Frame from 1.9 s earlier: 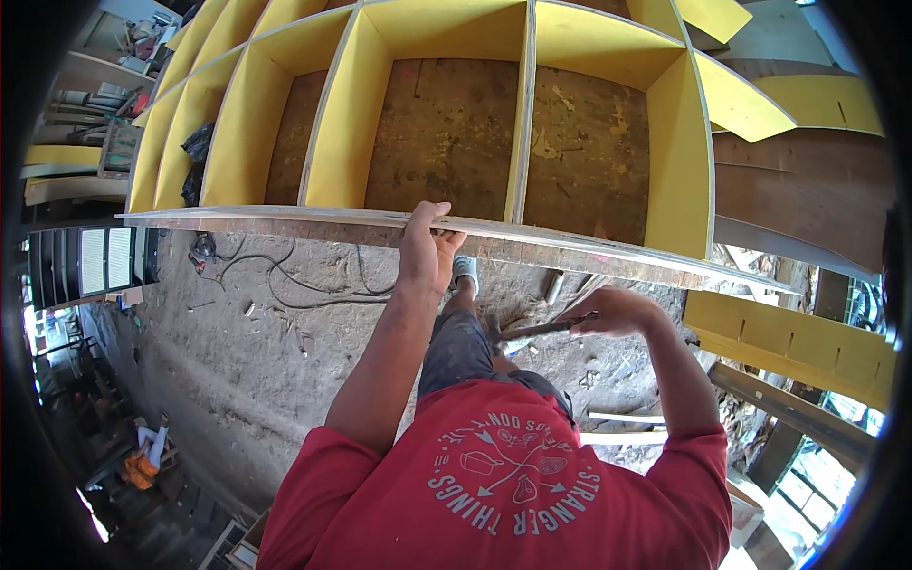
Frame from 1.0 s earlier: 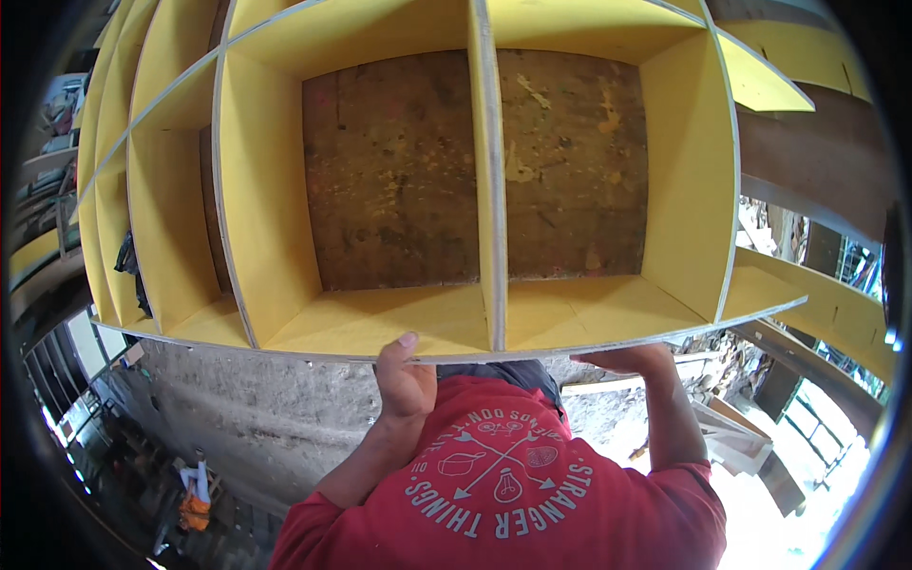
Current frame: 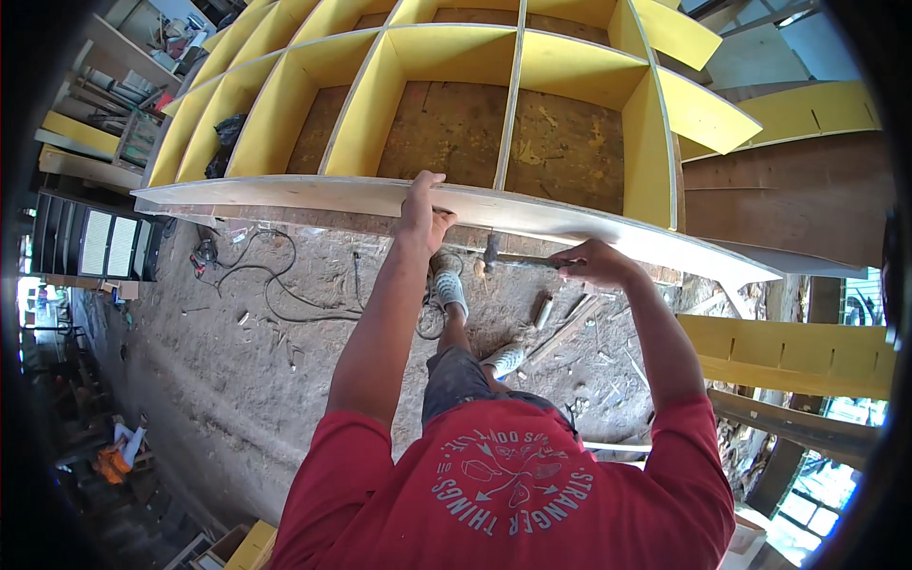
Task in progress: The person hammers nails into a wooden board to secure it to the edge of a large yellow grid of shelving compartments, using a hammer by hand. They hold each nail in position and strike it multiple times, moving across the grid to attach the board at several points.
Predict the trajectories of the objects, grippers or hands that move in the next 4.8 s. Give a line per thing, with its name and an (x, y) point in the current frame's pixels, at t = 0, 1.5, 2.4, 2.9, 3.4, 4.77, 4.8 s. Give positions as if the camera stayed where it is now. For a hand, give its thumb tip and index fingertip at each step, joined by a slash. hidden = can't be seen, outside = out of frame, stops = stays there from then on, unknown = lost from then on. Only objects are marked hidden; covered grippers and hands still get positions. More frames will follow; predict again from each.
hammer with worn metal handle: (522, 261) (518, 264) (539, 324) (544, 319) (520, 261) (520, 298) (520, 297)
left hand: (436, 175)/(438, 182) (435, 182)/(439, 191) (549, 159)/(552, 161) (545, 171)/(549, 166) (516, 156)/(525, 143) (497, 239)/(496, 241) (497, 239)/(496, 241)
right hand: (556, 276)/(549, 263) (550, 288)/(541, 270) (547, 356)/(558, 343) (549, 355)/(562, 341) (561, 291)/(552, 264) (561, 321)/(549, 298) (561, 320)/(549, 297)

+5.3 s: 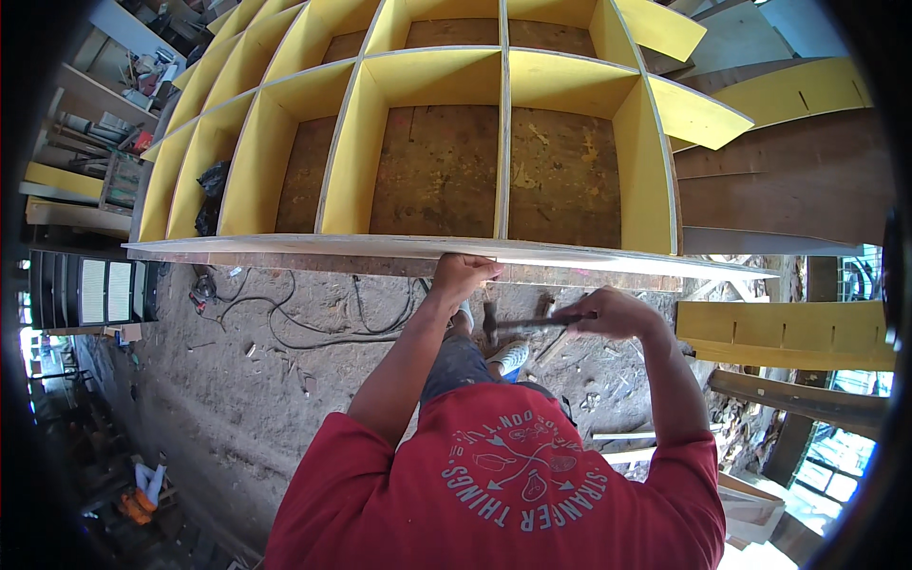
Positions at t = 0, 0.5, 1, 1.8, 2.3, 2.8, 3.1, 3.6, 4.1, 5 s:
hammer with worn metal handle: (526, 323) (527, 329) (544, 318) (526, 298) (533, 351) (529, 309) (523, 308) (530, 297) (529, 361) (531, 367)
left hand: (497, 268)/(496, 267) (497, 267)/(497, 263) (494, 264)/(489, 266) (401, 216)/(385, 216) (408, 218)/(399, 221) stops
right hand: (569, 331)/(558, 311) (570, 335)/(553, 317) (587, 332)/(571, 314) (565, 314)/(552, 295) (575, 340)/(558, 329) (569, 322)/(557, 305) (566, 321)/(553, 305) (569, 305)/(557, 291) (563, 335)/(549, 321) (568, 350)/(546, 337)

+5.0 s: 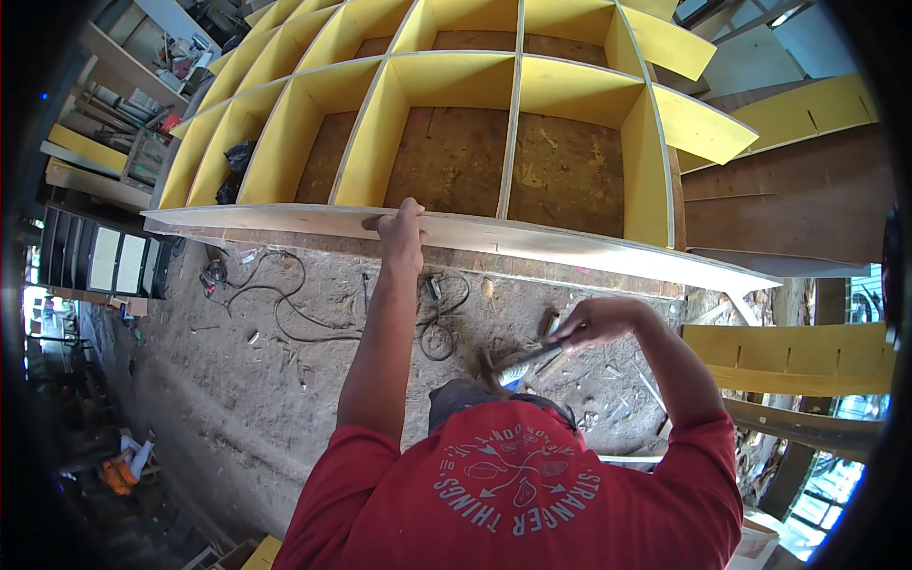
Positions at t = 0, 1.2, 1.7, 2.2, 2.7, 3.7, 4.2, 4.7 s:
hammer with worn metal handle: (524, 358) (522, 357) (526, 278) (529, 280) (610, 341) (673, 313) (665, 328) (646, 340)
left hand: (417, 201)/(410, 211) (415, 204)/(411, 209) (420, 205)/(410, 209) (415, 203)/(409, 205) (565, 183)/(571, 178) (706, 201)/(703, 196) (690, 214)/(689, 210) (696, 212)/(697, 207)
right hand: (563, 343)/(542, 330) (559, 344)/(540, 330) (562, 297)/(551, 282) (566, 298)/(554, 280) (604, 374)/(615, 355) (642, 332)/(633, 334) (630, 342)/(633, 343) (611, 345)/(594, 331)

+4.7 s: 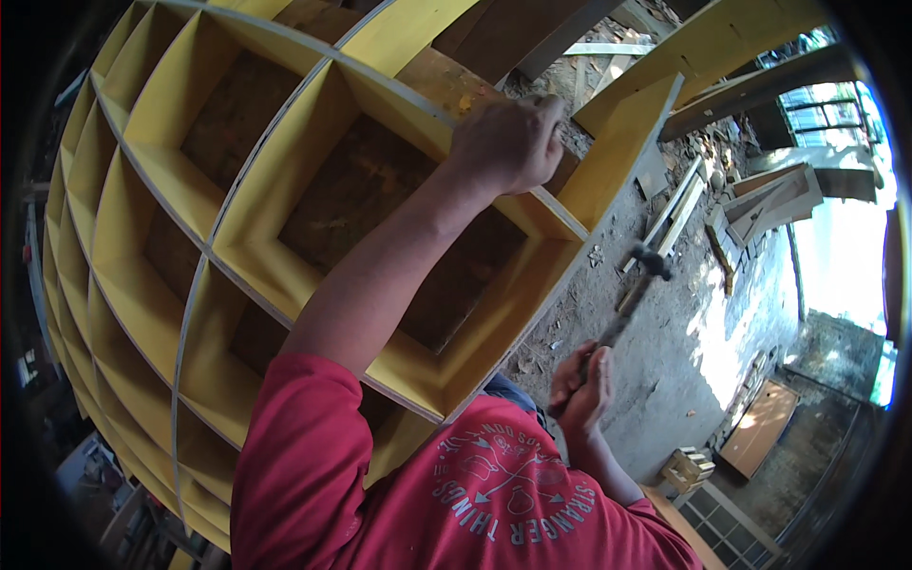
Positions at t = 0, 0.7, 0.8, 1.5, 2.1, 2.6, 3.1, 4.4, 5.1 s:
hammer with worn metal handle: (627, 306) (559, 289) (560, 287) (565, 294) (581, 293) (591, 305) (572, 294) (643, 259) (603, 302)
left hand: (554, 131)/(546, 122) (629, 179)/(627, 163) (634, 209)/(640, 189) (579, 230)/(578, 218) (580, 232)/(580, 221) (575, 236)/(574, 220) (571, 236)/(572, 219) (554, 230)/(546, 232) (573, 270)/(516, 201)
right hand: (608, 351)/(582, 349) (529, 327)/(515, 332) (529, 322)/(514, 327) (542, 327)/(520, 338) (551, 325)/(525, 328) (557, 330)/(526, 330) (532, 322)/(511, 312) (621, 290)/(602, 299) (570, 340)/(551, 344)

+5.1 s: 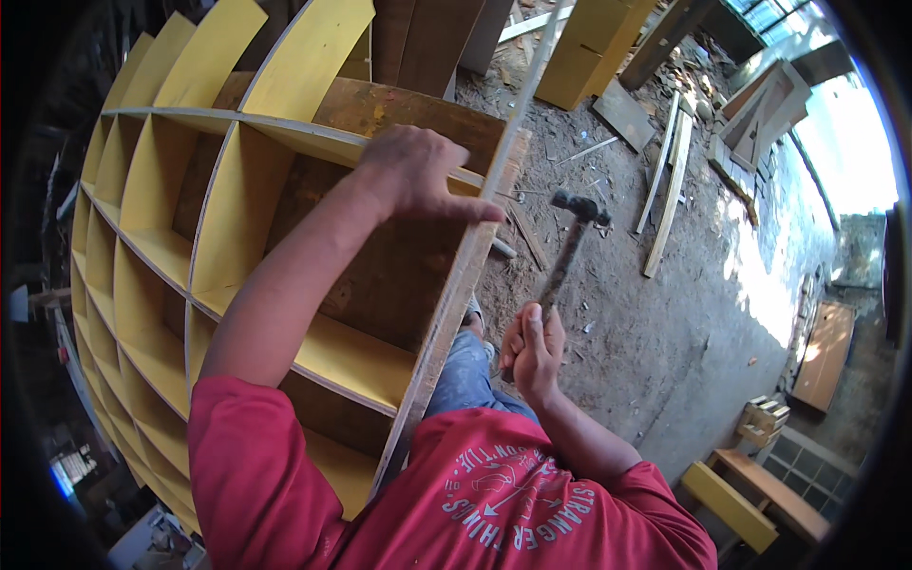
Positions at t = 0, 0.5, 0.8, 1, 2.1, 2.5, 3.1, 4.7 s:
hammer with worn metal handle: (564, 256) (555, 269) (545, 261) (556, 262) (531, 248) (584, 281) (526, 260) (517, 198)
left hand: (496, 227)/(429, 181) (486, 215)/(423, 169) (477, 211)/(417, 167) (486, 210)/(428, 164) (471, 217)/(420, 166) (435, 199)/(430, 161) (413, 179)/(418, 168) (428, 509)/(421, 507)
right hand: (537, 307)/(521, 317) (517, 305)/(492, 315) (515, 303)/(495, 318) (516, 299)/(492, 302) (491, 297)/(477, 300) (517, 301)/(498, 298) (476, 299)/(471, 290) (535, 263)/(531, 260)

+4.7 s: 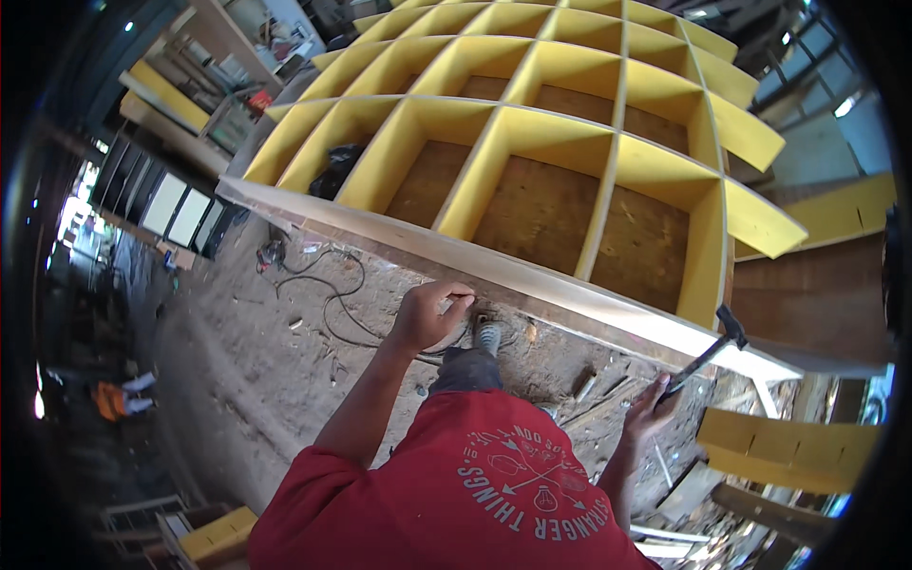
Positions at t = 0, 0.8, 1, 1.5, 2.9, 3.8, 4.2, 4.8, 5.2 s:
hammer with worn metal handle: (703, 358) (492, 173) (495, 176) (495, 179) (495, 182) (485, 188) (675, 362) (709, 378) (787, 314)
left hand: (471, 301)/(470, 295) (366, 195)/(371, 191) (384, 180)/(392, 184) (380, 190)/(388, 189) (427, 227)/(438, 233) (427, 168)/(431, 165) (584, 277)/(584, 274) (674, 301)/(672, 296) (669, 297)/(666, 293)
right hand: (665, 378)/(659, 378) (464, 201)/(467, 207) (466, 200)/(469, 210) (461, 201)/(469, 210) (450, 206)/(464, 212) (468, 233)/(458, 241) (652, 404)/(664, 399) (704, 420)/(719, 402) (772, 343)/(772, 334)

